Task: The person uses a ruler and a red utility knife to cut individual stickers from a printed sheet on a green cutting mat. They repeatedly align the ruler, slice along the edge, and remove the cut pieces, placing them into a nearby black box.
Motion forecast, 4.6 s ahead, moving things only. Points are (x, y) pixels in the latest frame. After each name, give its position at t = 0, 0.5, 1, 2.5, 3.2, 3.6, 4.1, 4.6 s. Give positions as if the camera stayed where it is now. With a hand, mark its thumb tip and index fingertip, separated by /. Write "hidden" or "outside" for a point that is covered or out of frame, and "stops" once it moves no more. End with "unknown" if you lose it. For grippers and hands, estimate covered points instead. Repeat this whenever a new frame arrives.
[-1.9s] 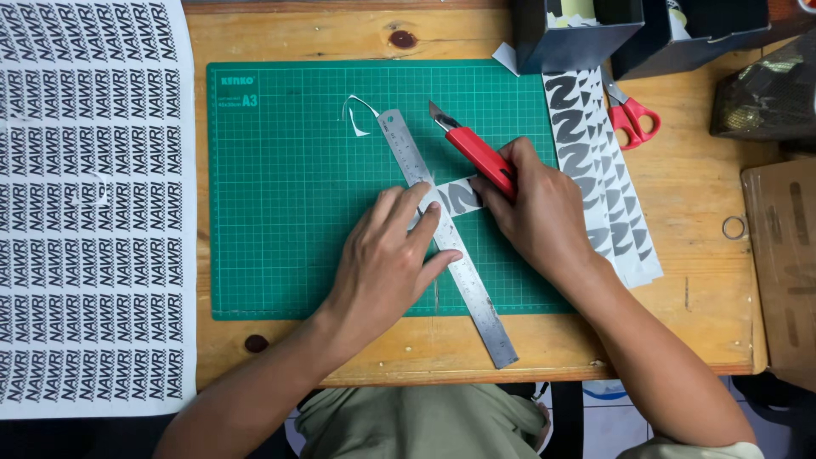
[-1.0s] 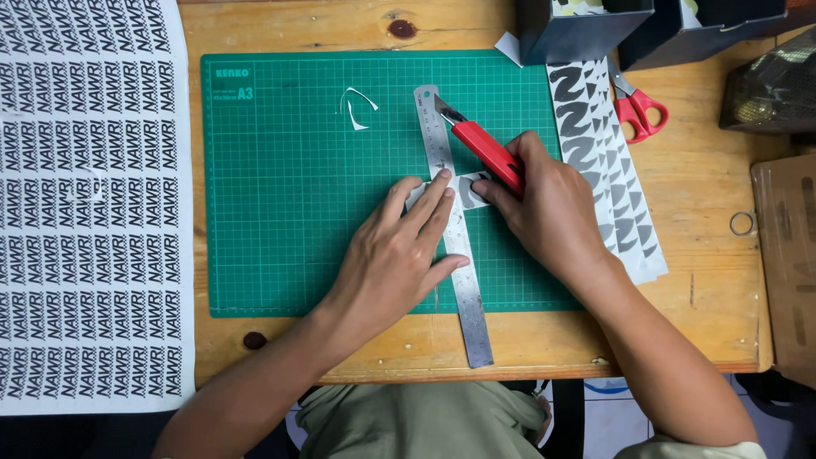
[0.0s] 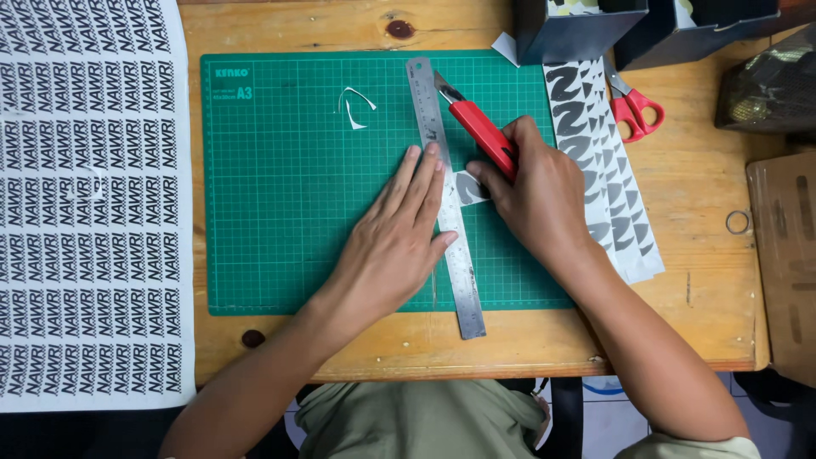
steel ruler: (447, 199) (443, 191) (395, 168) (408, 178) (409, 180) (429, 196) (434, 195) (443, 199)
red utility knife: (483, 133) (470, 136) (413, 120) (427, 115) (430, 116) (463, 118) (468, 127) (475, 130)
short printed sticker strip: (459, 189) (432, 182) (382, 156) (418, 148) (421, 150) (444, 166) (447, 166) (455, 171)
left hand: (456, 232)/(440, 165) (396, 199)/(427, 143) (344, 174)/(374, 117) (426, 210)/(396, 132) (426, 211)/(400, 133) (449, 230)/(422, 153) (453, 230)/(428, 152) (462, 236)/(438, 162)
right hand: (474, 174)/(505, 147) (462, 177)/(497, 147) (405, 142)/(444, 127) (431, 148)/(452, 123) (424, 138)/(460, 126) (458, 153)/(494, 135) (460, 155)/(497, 142) (468, 161)/(504, 144)

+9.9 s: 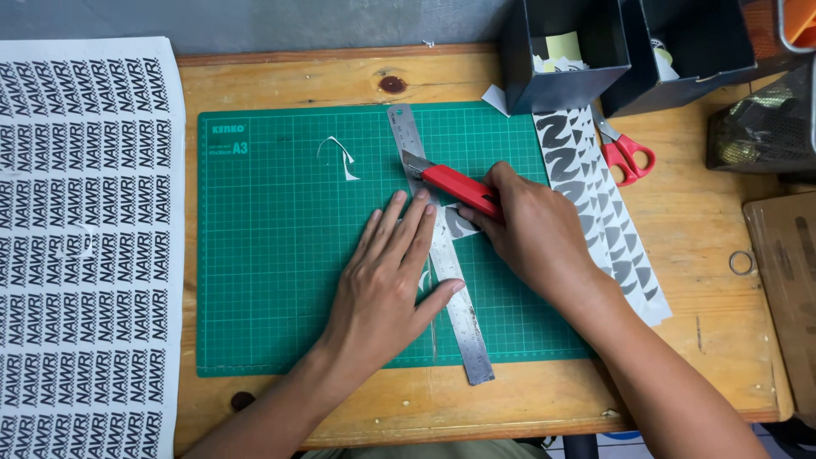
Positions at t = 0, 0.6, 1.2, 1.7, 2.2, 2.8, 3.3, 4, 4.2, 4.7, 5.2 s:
red utility knife: (459, 186) (460, 187) (460, 188) (460, 188) (460, 188) (460, 188) (460, 188) (481, 166) (482, 165) (485, 165) (468, 210)
right hand: (461, 210)/(496, 198) (460, 211)/(495, 198) (460, 211)/(494, 199) (460, 211)/(496, 199) (459, 211)/(496, 201) (460, 210)/(496, 199) (459, 211)/(496, 199) (475, 196)/(509, 195) (479, 196)/(510, 193) (471, 208)/(502, 202) (464, 285)/(453, 258)

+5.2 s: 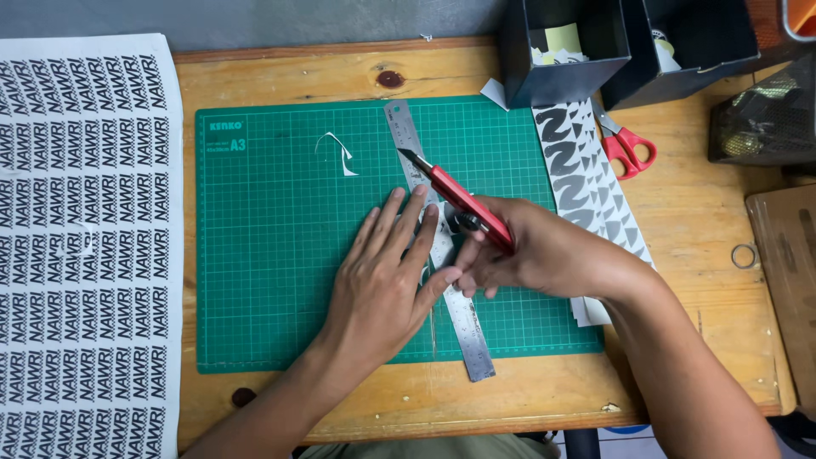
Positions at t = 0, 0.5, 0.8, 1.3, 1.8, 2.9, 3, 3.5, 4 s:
red utility knife: (467, 207) (539, 127) (538, 134) (428, 299) (405, 292) (498, 196) (486, 174) (475, 179) (475, 179)
tiny white paper sliver: hidden (516, 179) (516, 161) (515, 130) stops
left hand: (457, 272)/(438, 208) (455, 272)/(439, 208) (456, 273)/(438, 210) (455, 273)/(436, 224) (444, 283)/(435, 236) (446, 295)/(428, 235) stops
right hand: (463, 281)/(452, 255) (520, 166)/(563, 172) (506, 153)/(535, 188) (468, 271)/(461, 205) (457, 274)/(451, 209) (510, 189)/(483, 143) (498, 186)/(479, 135) (459, 231)/(457, 159) (468, 220)/(453, 154)

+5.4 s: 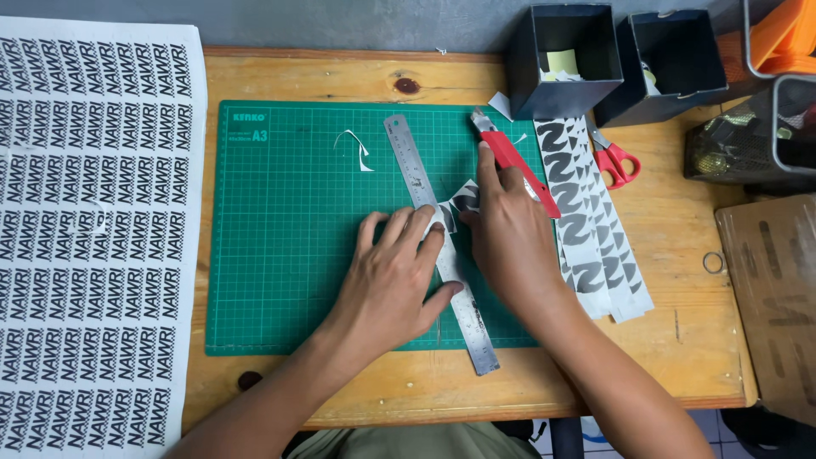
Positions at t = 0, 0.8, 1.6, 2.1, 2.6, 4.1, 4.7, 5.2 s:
cut square N sticker: (465, 198) (461, 197) (476, 169) (471, 175) (466, 177) (442, 220) (437, 215) (649, 74)
left hand: (452, 290)/(439, 231) (454, 291)/(439, 233) (454, 295)/(439, 238) (454, 295)/(438, 237) (455, 292)/(440, 238) (435, 216)/(427, 243) (444, 228)/(421, 246) (455, 241)/(445, 252)
right hand: (468, 219)/(484, 147) (469, 220)/(475, 151) (465, 176)/(478, 153) (474, 186)/(478, 141) (472, 189)/(473, 153) (448, 223)/(445, 228) (455, 221)/(453, 227) (655, 98)/(636, 111)

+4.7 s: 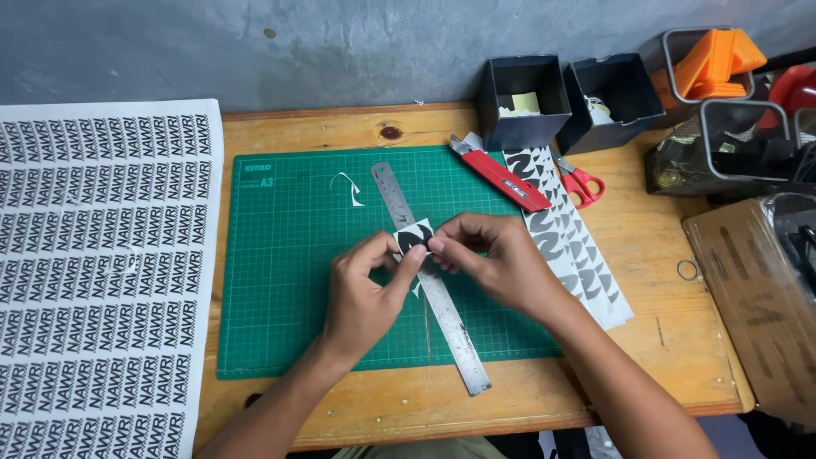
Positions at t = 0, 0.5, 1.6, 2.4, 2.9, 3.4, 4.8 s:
red utility knife: (501, 176) (501, 176) (501, 176) (466, 189) (449, 213) (456, 214) (465, 203)
short printed sticker strip: hidden (417, 247) (417, 247) (417, 247) (426, 254) (430, 247) (447, 244)
cut square N sticker: (414, 238) (580, 109) hidden hidden hidden hidden hidden
left hand: (420, 249)/(402, 266) (430, 259)/(424, 271) (427, 278)/(418, 246) (395, 254)/(396, 216) (446, 281)/(416, 219) (447, 303)/(409, 230) (457, 296)/(427, 221)
right hand: (431, 243)/(431, 248) (589, 128)/(577, 140) (464, 230)/(467, 221) (466, 216)/(480, 188) (435, 242)/(458, 210) (452, 243)/(468, 214) (458, 226)/(478, 203)

